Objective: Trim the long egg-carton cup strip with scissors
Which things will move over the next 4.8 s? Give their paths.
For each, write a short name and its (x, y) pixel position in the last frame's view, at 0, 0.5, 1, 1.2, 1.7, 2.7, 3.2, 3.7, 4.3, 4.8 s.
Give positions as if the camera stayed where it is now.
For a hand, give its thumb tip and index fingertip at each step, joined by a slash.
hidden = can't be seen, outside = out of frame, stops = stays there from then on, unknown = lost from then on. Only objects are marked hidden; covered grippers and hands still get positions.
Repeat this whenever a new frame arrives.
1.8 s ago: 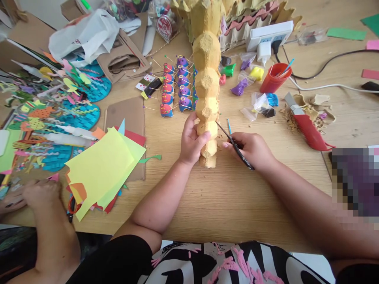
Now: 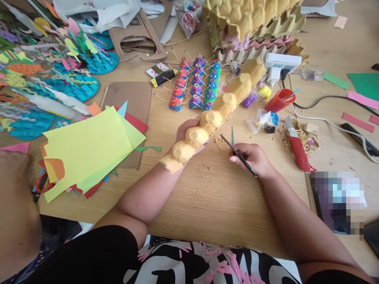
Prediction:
yellow egg-carton cup strip: (218, 113) (209, 131) (214, 134) (214, 134) (216, 135) (215, 137) (214, 136) (212, 130) (220, 125) (222, 116)
black-handled scissors: (238, 155) (235, 162) (233, 161) (232, 162) (232, 162) (231, 161) (230, 163) (226, 164) (238, 154) (239, 152)
left hand: (198, 112)/(206, 123) (204, 120)/(202, 125) (211, 123)/(209, 129) (211, 122)/(208, 129) (212, 125)/(210, 130) (213, 126)/(207, 131) (213, 126)/(208, 131) (208, 120)/(203, 126) (209, 122)/(213, 123) (210, 126)/(217, 121)
right hand: (226, 161)/(233, 160) (222, 170)/(232, 167) (220, 169)/(233, 167) (219, 169)/(233, 167) (219, 169)/(233, 167) (218, 168)/(231, 166) (217, 167)/(228, 166) (216, 168)/(225, 165) (224, 155)/(228, 153) (224, 152)/(230, 152)

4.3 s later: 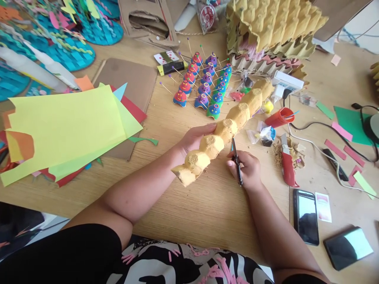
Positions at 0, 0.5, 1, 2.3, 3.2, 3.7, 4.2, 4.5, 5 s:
yellow egg-carton cup strip: (226, 130) (229, 122) (222, 121) (222, 126) (221, 124) (222, 125) (219, 124) stops
black-handled scissors: (237, 162) (238, 160) (240, 156) (233, 151) (234, 149) (239, 151) (237, 151) stops
left hand: (215, 125)/(219, 127) (215, 129)/(223, 127) (214, 118)/(222, 124) (216, 124)/(222, 129) (213, 119)/(227, 124) (214, 120)/(224, 124) (212, 118)/(226, 123) (210, 117)/(226, 122) (211, 119)/(219, 126)
right hand: (224, 161)/(227, 159) (224, 158)/(228, 158) (227, 154)/(232, 150) (229, 155)/(233, 142) (235, 153)/(233, 144) (234, 151)/(236, 145) (232, 151)/(235, 145) stops

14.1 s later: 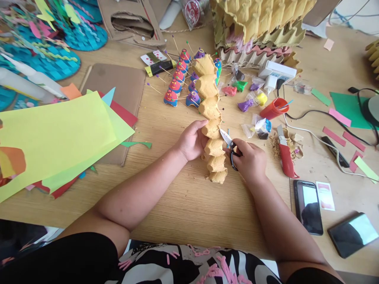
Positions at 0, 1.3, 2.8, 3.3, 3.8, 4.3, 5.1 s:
right hand: (228, 146)/(230, 143) (227, 147)/(229, 143) (228, 146)/(231, 140) (231, 144)/(235, 138) (235, 146)/(234, 139) (236, 143)/(237, 137) (232, 144)/(233, 139)

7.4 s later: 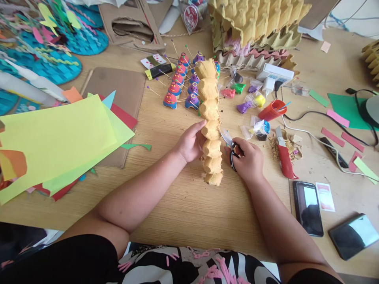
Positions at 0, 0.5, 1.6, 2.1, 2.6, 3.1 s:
left hand: (205, 120)/(213, 121) (209, 123)/(216, 124) (207, 121)/(213, 123) (199, 114)/(209, 120) (202, 118)/(211, 122) (202, 116)/(212, 122)

